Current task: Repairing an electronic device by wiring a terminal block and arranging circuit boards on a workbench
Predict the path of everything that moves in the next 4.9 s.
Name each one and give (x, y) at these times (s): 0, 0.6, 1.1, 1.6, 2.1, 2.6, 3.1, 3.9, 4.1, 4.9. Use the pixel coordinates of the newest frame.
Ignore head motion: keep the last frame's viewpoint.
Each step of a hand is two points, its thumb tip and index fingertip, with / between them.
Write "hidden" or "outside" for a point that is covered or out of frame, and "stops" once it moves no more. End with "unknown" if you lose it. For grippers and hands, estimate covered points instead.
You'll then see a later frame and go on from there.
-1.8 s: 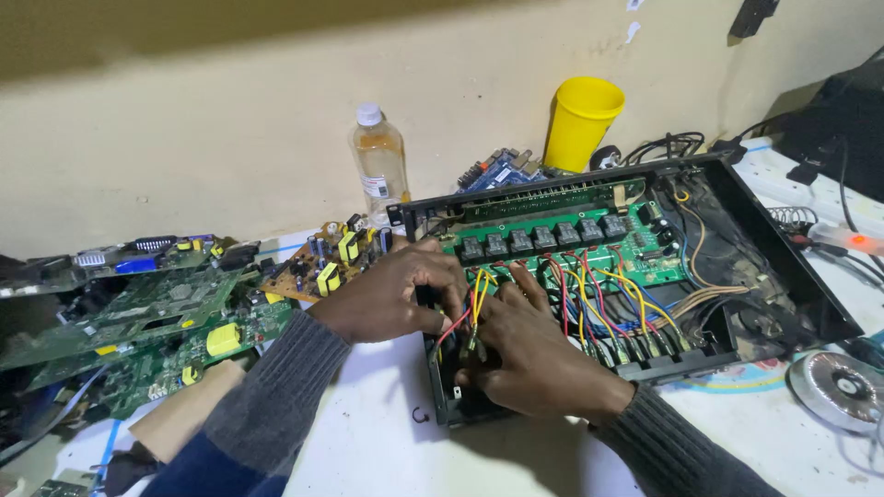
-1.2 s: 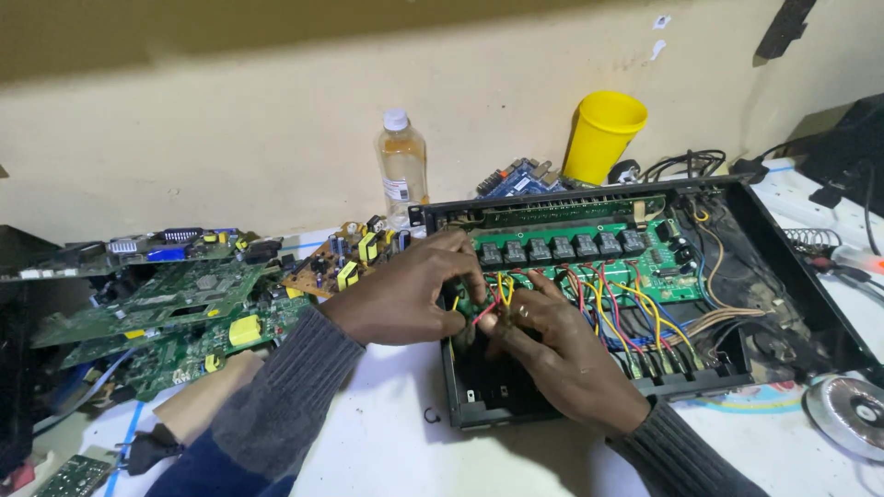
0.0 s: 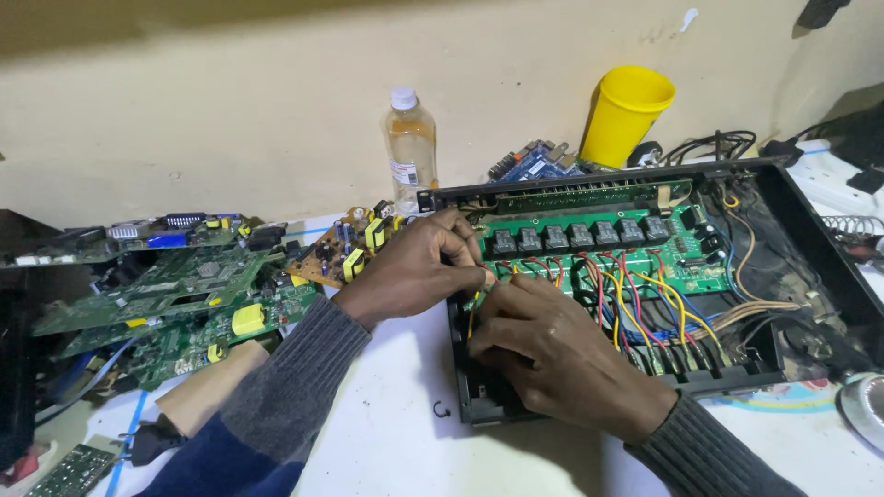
yellow wire with spade connector: (471, 319) (479, 303) (485, 290) (484, 299) (482, 301) (482, 301) (477, 311) (488, 281) (491, 289) (439, 243)
red wire with spade connector: hidden hidden hidden hidden hidden hidden hidden (506, 273) (495, 288) (492, 312)
left hand: (486, 279)/(468, 293) (487, 292)/(483, 298) (478, 299)/(482, 295) (474, 290)/(479, 288) (474, 291)/(479, 288) (464, 276)/(502, 248) (472, 275)/(496, 247) (468, 275)/(493, 268) (470, 275)/(491, 271) (470, 243)/(485, 260)
right hand: (493, 353)/(472, 356) (532, 359)/(480, 354) (504, 360)/(478, 361) (509, 360)/(470, 365) (511, 362)/(468, 367) (496, 360)/(464, 361) (497, 369)/(464, 369) (503, 342)/(461, 330) (499, 342)/(476, 347) (525, 303)/(516, 314)

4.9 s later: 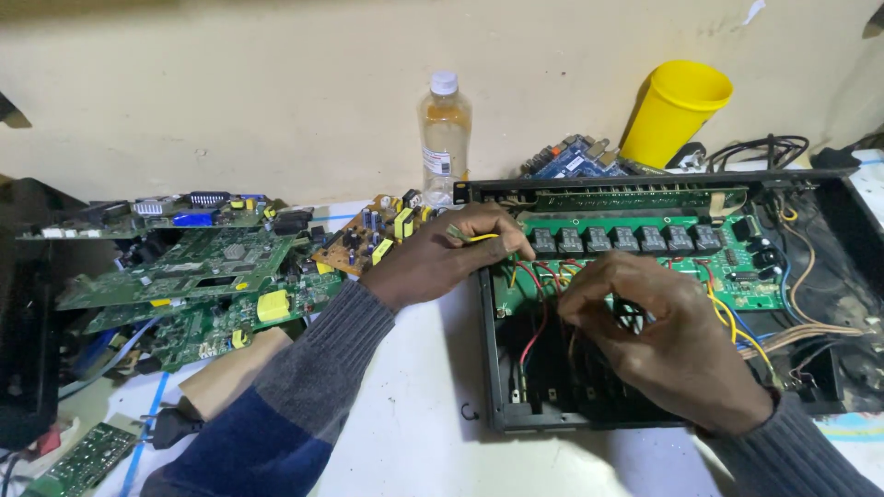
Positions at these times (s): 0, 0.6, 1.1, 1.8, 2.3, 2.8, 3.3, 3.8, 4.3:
yellow wire with spade connector: (482, 239) (476, 234) (516, 313) (533, 309) hidden hidden hidden hidden hidden
red wire with spade connector: (539, 318) (530, 333) (540, 263) (528, 259) (527, 275) (526, 275) (531, 278) (525, 280) (523, 280)
left hand: (518, 242)/(531, 260) (515, 237)/(531, 259) (523, 280)/(528, 275) (536, 271)/(536, 254) (511, 275)/(538, 264) (525, 266)/(540, 261) (530, 265)/(541, 258) (520, 262)/(538, 260) (516, 261)/(544, 255)
right hand: (575, 310)/(567, 322) (540, 341)/(519, 329) (563, 276)/(560, 269) (546, 269)/(538, 270) (520, 346)/(509, 362) (536, 356)/(501, 358) (530, 354)/(504, 363) (537, 372)/(503, 375) (558, 376)/(528, 363)

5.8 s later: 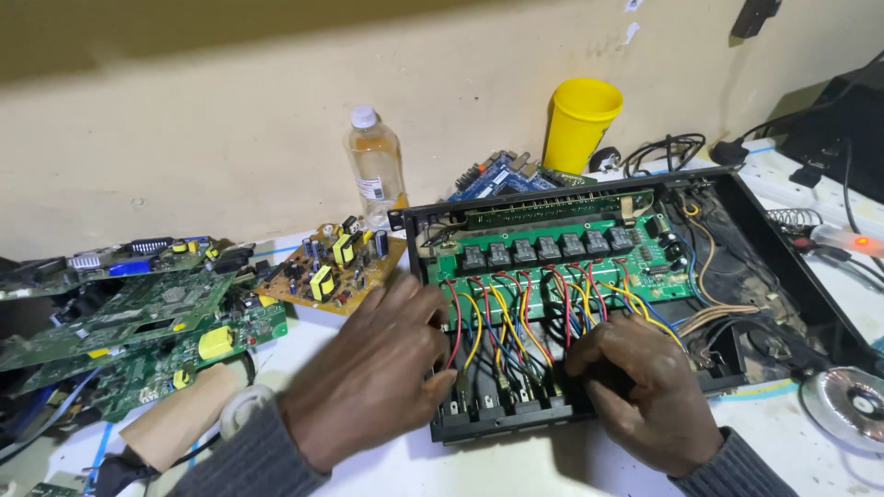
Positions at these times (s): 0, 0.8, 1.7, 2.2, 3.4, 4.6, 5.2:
yellow wire with spade connector: (477, 331) (477, 331) (437, 298) (438, 324) (451, 317) (450, 318) (442, 319)
left hand: (456, 386)/(427, 380) (448, 369)/(443, 384) (465, 288)/(466, 290) (475, 344)/(484, 330) (451, 351)/(483, 299) (449, 348)/(494, 303) (446, 339)/(462, 311)
right hand: (597, 379)/(576, 375) (520, 454)/(564, 408) (517, 406)/(527, 394) (499, 391)/(490, 374) (505, 373)/(482, 376) (505, 367)/(476, 383) (492, 373)/(465, 398)

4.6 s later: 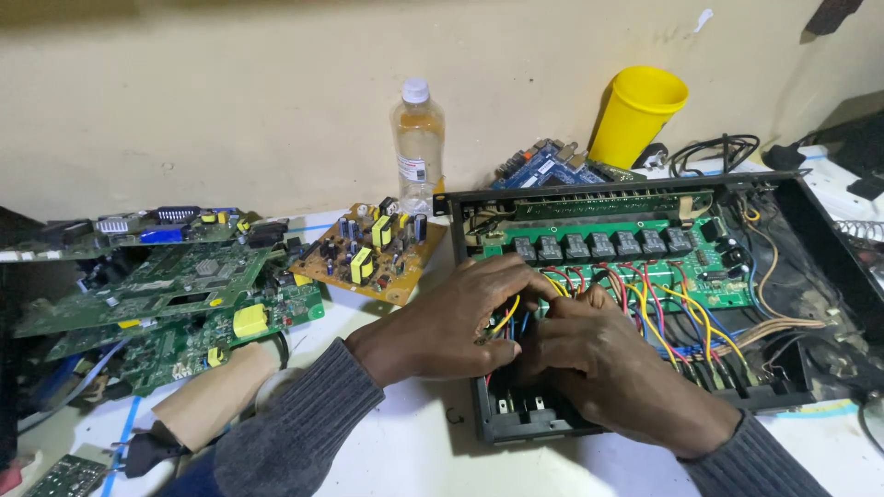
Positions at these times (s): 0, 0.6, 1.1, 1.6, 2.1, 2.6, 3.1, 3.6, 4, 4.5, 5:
left hand: (506, 347)/(556, 303) (511, 339)/(527, 309) (523, 308)/(555, 298) (532, 313)/(535, 311) (536, 316)/(544, 306) (534, 331)/(563, 281) (536, 332)/(566, 280) (543, 330)/(569, 283) (552, 330)/(569, 288) (545, 333)/(563, 290) (517, 358)/(555, 297)
right hand: (558, 369)/(529, 385) (546, 375)/(519, 401) (609, 351)/(561, 343) (554, 362)/(553, 354) (568, 370)/(538, 384) (570, 363)/(543, 372) (585, 380)/(559, 378) (575, 380)/(544, 395) (597, 371)/(568, 386) (568, 374)/(554, 393) (577, 374)/(542, 393)

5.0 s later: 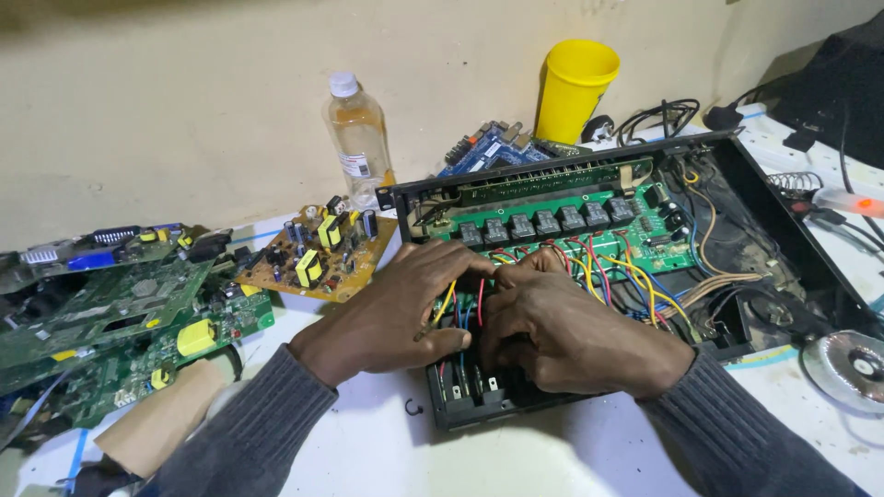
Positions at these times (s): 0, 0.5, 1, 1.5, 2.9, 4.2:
open black power sequencer chassis with green relay board: (610, 272) (610, 272) (612, 278) (622, 265) (684, 200) (634, 178)
yellow wire with spade connector: (445, 304) (444, 297) (444, 279) (444, 261) stops
left hand: (462, 344)/(495, 279) (460, 338)/(492, 271) (455, 409)/(496, 323) (454, 432)/(491, 378) (510, 285)/(479, 176) (481, 295)/(456, 166)
right hand: (523, 353)/(490, 376) (523, 375)/(495, 348) (602, 402)/(581, 371) (635, 393)/(618, 345) (787, 297)/(850, 241) (797, 283)/(773, 290)

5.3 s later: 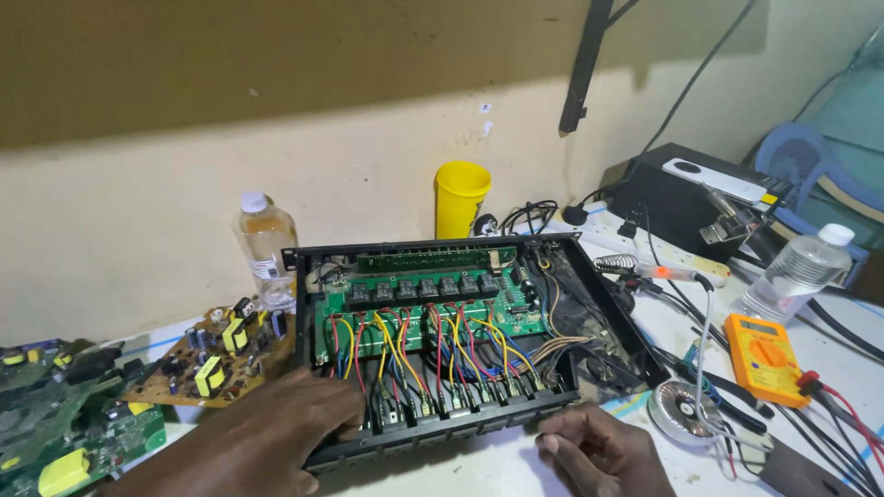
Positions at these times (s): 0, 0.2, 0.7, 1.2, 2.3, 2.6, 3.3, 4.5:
yellow wire with spade connector: (349, 345) (349, 345) (349, 345) (349, 345) (349, 345) (349, 345) (347, 371) (358, 371)
left hand: (305, 483)/(333, 450) (324, 492)/(330, 465) (329, 419)/(337, 409) (358, 415)/(391, 398) (367, 375)/(355, 399) (381, 400)/(369, 404) (316, 394)/(322, 396) (319, 395)/(328, 387)
right hand: (548, 442)/(541, 430) (522, 429)/(523, 398) (501, 446)/(497, 406) (494, 409)/(486, 384) (404, 396)/(406, 375) (400, 405)/(397, 401) (399, 404)/(384, 398) (390, 408)/(385, 415)

